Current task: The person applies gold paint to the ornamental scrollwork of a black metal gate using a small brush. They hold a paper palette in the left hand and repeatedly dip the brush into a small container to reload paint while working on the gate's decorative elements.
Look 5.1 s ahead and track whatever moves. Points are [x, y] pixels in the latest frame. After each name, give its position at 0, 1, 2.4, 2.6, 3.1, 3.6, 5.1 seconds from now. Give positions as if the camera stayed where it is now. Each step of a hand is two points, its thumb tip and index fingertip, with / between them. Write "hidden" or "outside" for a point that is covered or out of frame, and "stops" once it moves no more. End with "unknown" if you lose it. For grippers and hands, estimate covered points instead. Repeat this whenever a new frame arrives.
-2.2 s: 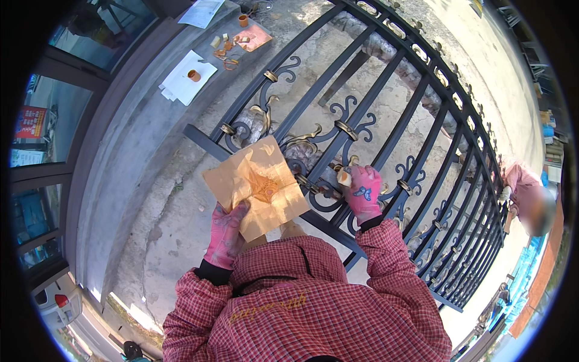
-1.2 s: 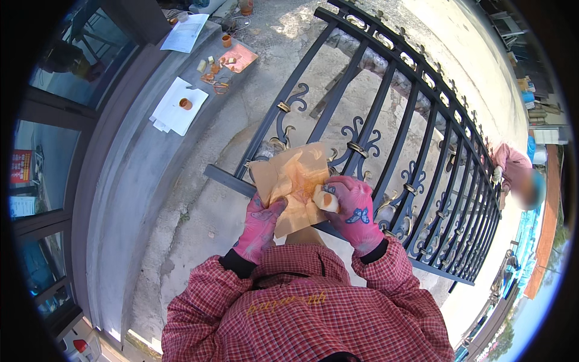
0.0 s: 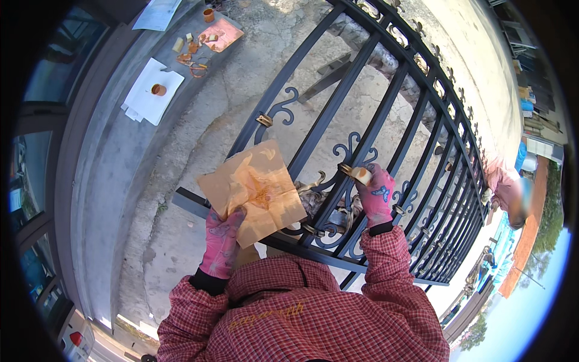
brown paper palette with gold paint: [252, 193] [250, 191] [211, 211] [203, 223] [213, 256] [215, 267] [214, 263]
small white painting sponge: [360, 175] [370, 177] [329, 169] [330, 162] [325, 160] [315, 169] [319, 193]
left hand: [240, 212]/[236, 194] [238, 209]/[233, 193] [202, 233]/[196, 215] [196, 243]/[188, 226] [213, 277]/[201, 261] [215, 286]/[203, 272] [214, 283]/[203, 268]
right hand: [355, 178]/[364, 168] [363, 182]/[374, 177] [333, 170]/[325, 162] [332, 165]/[328, 154] [323, 168]/[323, 154] [312, 176]/[312, 162] [322, 189]/[311, 185]

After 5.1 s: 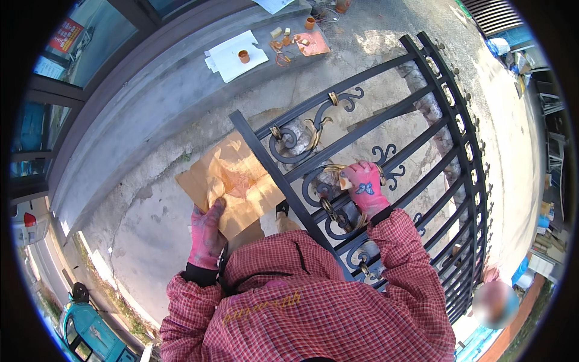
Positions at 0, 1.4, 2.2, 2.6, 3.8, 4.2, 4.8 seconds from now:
brown paper palette with gold paint: [232, 184] [215, 154] [220, 160] [221, 160] [237, 159] [220, 157] [218, 160]
small white painting sponge: [346, 182] [333, 127] [336, 131] [317, 145] [270, 156] [303, 146] [287, 138]
left hand: [220, 200]/[216, 185] [203, 168]/[201, 156] [208, 175]/[208, 165] [210, 175]/[210, 166] [230, 173]/[228, 162] [213, 172]/[210, 162] [208, 175]/[207, 166]
right hand: [350, 180]/[342, 172] [337, 130]/[337, 118] [334, 135]/[333, 125] [321, 146]/[323, 136] [275, 163]/[266, 139] [291, 156]/[301, 139] [284, 144]/[291, 130]

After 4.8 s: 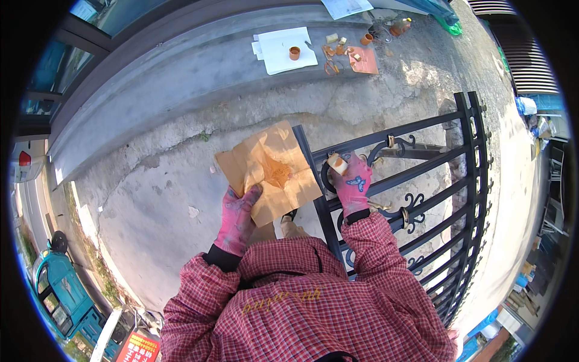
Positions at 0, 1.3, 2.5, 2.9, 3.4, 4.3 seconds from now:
brown paper palette with gold paint: [269, 172] [267, 169] [316, 107] [328, 107] [356, 96] [452, 155]
small white painting sponge: [337, 164] [401, 146] [351, 139] [343, 144] [336, 126] [376, 166]
left hand: [255, 186]/[253, 174] [256, 184]/[251, 168] [300, 112]/[306, 103] [311, 103]/[320, 97] [344, 83]/[352, 84] [455, 141]/[454, 144]
right hand: [333, 169]/[344, 158] [393, 144]/[402, 146] [346, 145]/[368, 135] [329, 146]/[357, 141] [324, 122]/[349, 128] [379, 156]/[373, 172]

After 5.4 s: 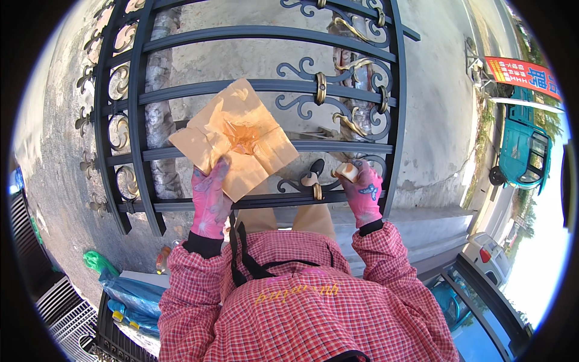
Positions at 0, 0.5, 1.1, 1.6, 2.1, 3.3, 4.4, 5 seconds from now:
brown paper palette with gold paint: [235, 138] [230, 138] [241, 134] [249, 134] [252, 133] [243, 143] [231, 115] [220, 118]
small white painting sponge: [346, 171] [368, 161] [376, 161] [378, 185] [378, 190] [353, 125] [368, 115] [331, 80]
left hand: [226, 162]/[215, 145] [218, 160]/[211, 144] [229, 154]/[220, 135] [235, 152]/[228, 134] [240, 153]/[231, 134] [238, 165]/[224, 149] [220, 133]/[213, 119] [209, 137]/[204, 123]
right hand: [338, 176]/[350, 165] [360, 164]/[373, 154] [370, 162]/[382, 154] [373, 189]/[383, 181] [373, 192]/[382, 187] [355, 130]/[360, 119] [364, 118]/[372, 109] [334, 86]/[334, 74]

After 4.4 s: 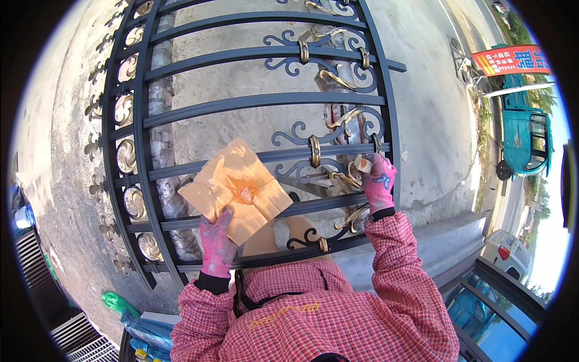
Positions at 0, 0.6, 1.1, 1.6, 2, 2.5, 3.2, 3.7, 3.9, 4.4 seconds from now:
brown paper palette with gold paint: [235, 190] [226, 193] [229, 196] [236, 198] [239, 196] [245, 193] [270, 179] [250, 182] [251, 182] [246, 181]
small white painting sponge: [363, 165] [323, 136] [322, 130] [322, 167] [328, 166] [321, 164] [310, 180] [331, 128] [327, 132] [343, 114]
left hand: [228, 209]/[220, 194] [219, 213]/[213, 198] [225, 216]/[215, 203] [232, 218]/[221, 204] [235, 217]/[226, 204] [240, 212]/[234, 200] [264, 197]/[258, 185] [246, 200]/[239, 189] [246, 200]/[240, 188] [241, 199]/[232, 188]
right hand: [359, 167]/[365, 158] [327, 142]/[326, 130] [323, 136]/[321, 124] [329, 167]/[321, 157] [333, 169]/[329, 158] [331, 165]/[328, 152] [315, 190]/[308, 168] [324, 137]/[331, 121] [323, 139]/[330, 125] [338, 122]/[343, 107]

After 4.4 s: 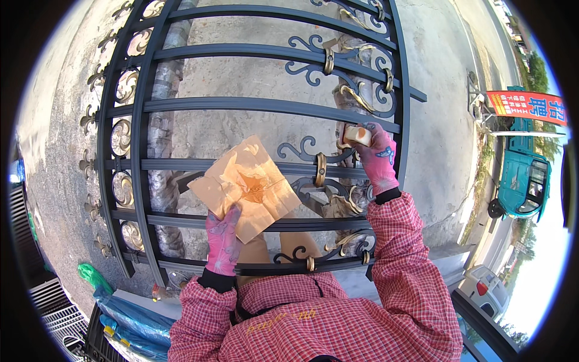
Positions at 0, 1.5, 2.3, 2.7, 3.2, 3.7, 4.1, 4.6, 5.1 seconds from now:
brown paper palette with gold paint: [244, 188] [250, 179] [252, 181] [256, 182] [265, 183] [301, 187] [314, 193] [301, 189] [304, 190]
small white painting sponge: [357, 136] [384, 138] [387, 166] [386, 161] [394, 169] [381, 193] [354, 213] [393, 177] [396, 163]
left hand: [236, 207]/[228, 192] [241, 198]/[231, 182] [241, 200]/[232, 184] [245, 201]/[235, 184] [253, 201]/[244, 184] [290, 204]/[283, 186] [307, 209]/[304, 195] [292, 205]/[283, 186] [294, 206]/[286, 190]
right hand: [351, 143]/[360, 128] [379, 144]/[388, 132] [387, 171]/[390, 161] [387, 167]/[388, 155] [393, 172]/[398, 162] [372, 200]/[387, 183] [353, 223]/[360, 203] [390, 184]/[397, 170] [391, 170]/[396, 156]

